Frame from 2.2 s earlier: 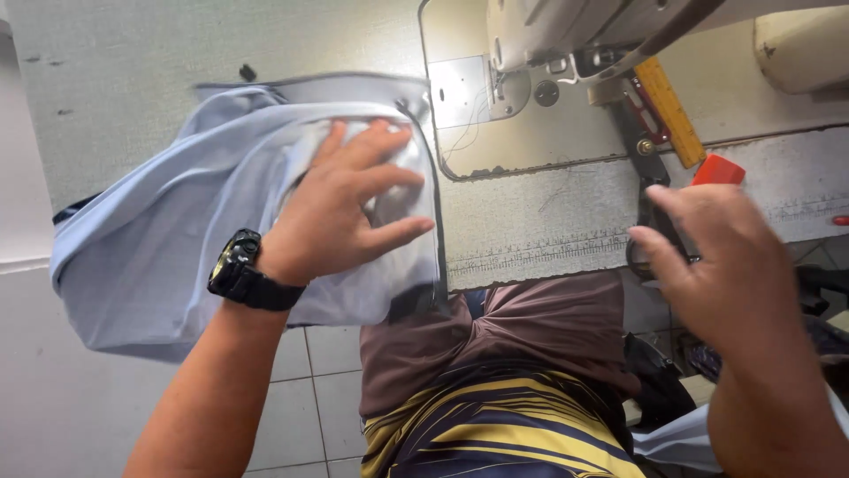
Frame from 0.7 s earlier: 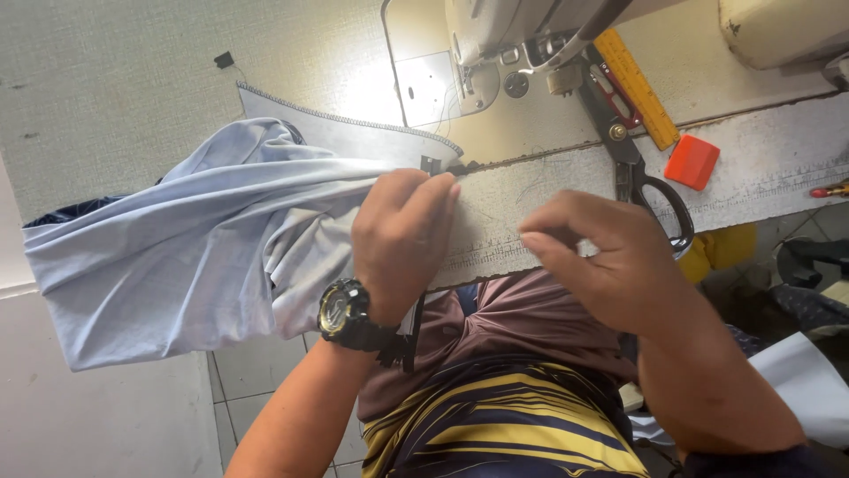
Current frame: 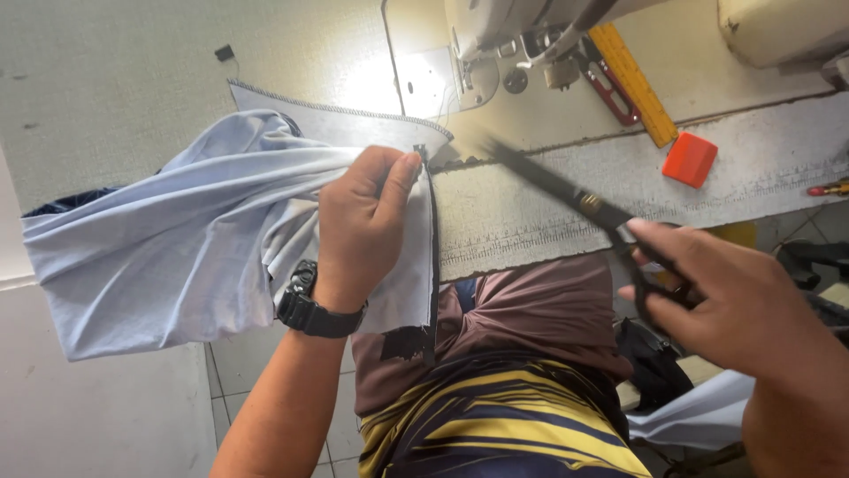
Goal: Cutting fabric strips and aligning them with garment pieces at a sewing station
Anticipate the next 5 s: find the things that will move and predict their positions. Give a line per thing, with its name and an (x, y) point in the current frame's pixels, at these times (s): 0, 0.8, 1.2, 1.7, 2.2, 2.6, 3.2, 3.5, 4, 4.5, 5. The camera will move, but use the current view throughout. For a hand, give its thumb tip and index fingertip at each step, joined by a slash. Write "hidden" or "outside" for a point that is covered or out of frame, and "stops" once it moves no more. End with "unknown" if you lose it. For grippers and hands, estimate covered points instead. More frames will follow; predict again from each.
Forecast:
light blue garment with black trim: (245, 232) (247, 229) (239, 240) (170, 283) (157, 289) (192, 282) (191, 280) (187, 276) (188, 272) (187, 274) (180, 275)
large black scissors: (610, 219) (654, 157) (638, 137) stops
left hand: (408, 160)/(410, 184) (380, 207)/(365, 217) (399, 242)/(400, 233) (226, 303)/(242, 270) (287, 284)/(303, 264) (315, 266)/(352, 273) (372, 283)/(366, 260) (349, 259)/(367, 266) (353, 262)/(375, 269) (375, 259)/(385, 257) (380, 260)/(391, 266)
right hand: (637, 297)/(634, 221) (669, 246)/(670, 187) (550, 222)/(552, 170) (315, 233)/(298, 218) (361, 235)/(362, 240) (368, 259)/(370, 254) (380, 257)/(378, 257) (394, 264)/(383, 252) (406, 227)/(389, 212) (400, 233)/(380, 222) (401, 254)/(391, 265)

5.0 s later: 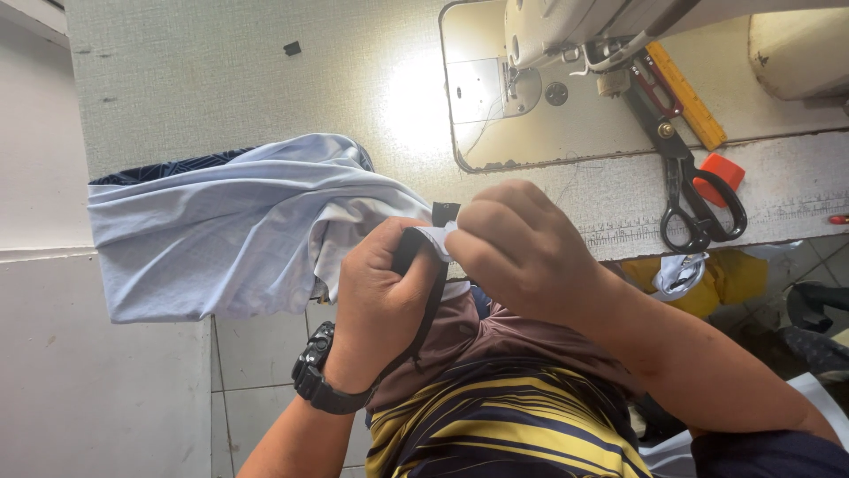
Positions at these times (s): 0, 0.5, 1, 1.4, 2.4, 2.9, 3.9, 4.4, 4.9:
light blue garment with black trim: (263, 228) (266, 229) (262, 230) (262, 228) (262, 226) (272, 225) (278, 227) (263, 227) (133, 182)
left hand: (431, 240)/(440, 246) (438, 249)/(449, 259) (448, 243)/(451, 250) (436, 255)/(443, 253) (435, 238)/(445, 247) (442, 235)/(453, 237) (449, 264)/(439, 248) (402, 232)/(410, 216) (294, 23)/(272, 28)
right hand: (459, 230)/(448, 240) (474, 222)/(481, 241) (466, 228)/(466, 236) (466, 240)/(465, 264) (478, 223)/(465, 226) (479, 262)/(465, 269) (468, 256)/(474, 253) (423, 218)/(434, 220) (416, 223)/(413, 145)

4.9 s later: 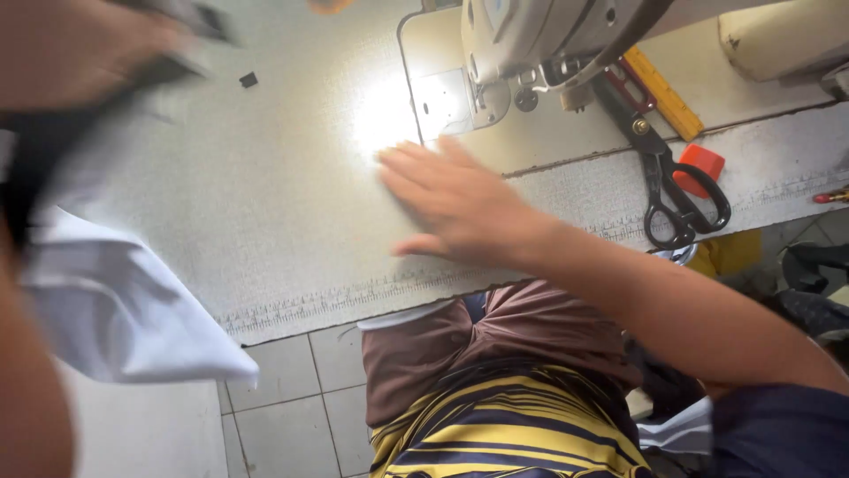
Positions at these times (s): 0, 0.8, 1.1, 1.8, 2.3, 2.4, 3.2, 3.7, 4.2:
light blue garment with black trim: (86, 246) (207, 184) (207, 188) (249, 156) (248, 158) (247, 158) (187, 170) (207, 157) (222, 130)
left hand: (236, 59)/(215, 66) (454, 148)/(429, 151) (450, 150)/(420, 145) (454, 154)/(470, 143) (459, 160)/(473, 147) (458, 158)/(472, 145) (459, 163)/(473, 136) (451, 150)/(466, 125) (447, 127)/(461, 106)
right hand: (388, 250)/(377, 170) (484, 147)/(481, 112) (491, 141)/(494, 132) (505, 147)/(486, 140) (517, 153)/(486, 136) (515, 155)/(485, 136) (545, 75)/(532, 73) (582, 138)/(576, 137) (568, 135)/(565, 137)

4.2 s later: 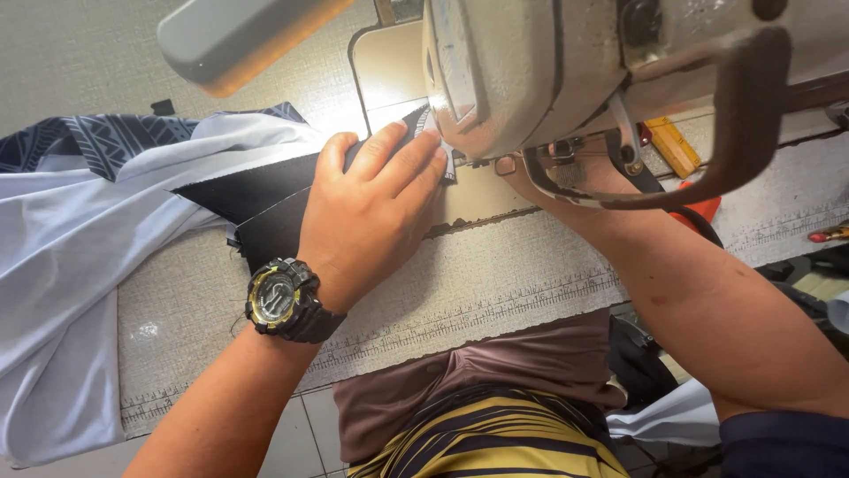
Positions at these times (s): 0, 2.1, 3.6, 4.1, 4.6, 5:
light blue garment with black trim: (133, 212) (121, 224) (90, 230) (105, 265) (116, 321) (114, 328)
left hand: (423, 181)/(439, 158) (419, 174)/(437, 155) (423, 184)/(439, 164) (418, 273)/(437, 255) (443, 367)/(417, 363) (417, 332)/(416, 319)
right hand: (557, 154)/(554, 155) (839, 158)/outside unknown

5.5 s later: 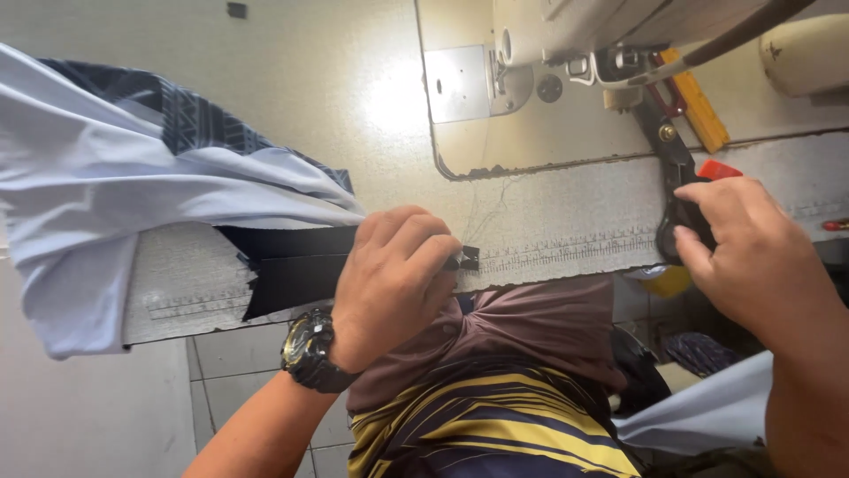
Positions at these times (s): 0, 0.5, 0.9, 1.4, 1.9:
light blue garment with black trim: (166, 199) (164, 202) (180, 200) stops
large black scissors: (674, 157) (683, 267) (621, 280) (609, 269) (688, 166)
left hand: (442, 258)/(449, 254) (438, 262)/(442, 266) (433, 259)/(441, 266) (432, 263)/(442, 260) (429, 248)/(419, 236)
right hand: (686, 233)/(684, 192) (734, 340)/(700, 259) (701, 335)/(632, 276) (685, 317)/(618, 266) (689, 243)/(703, 188)

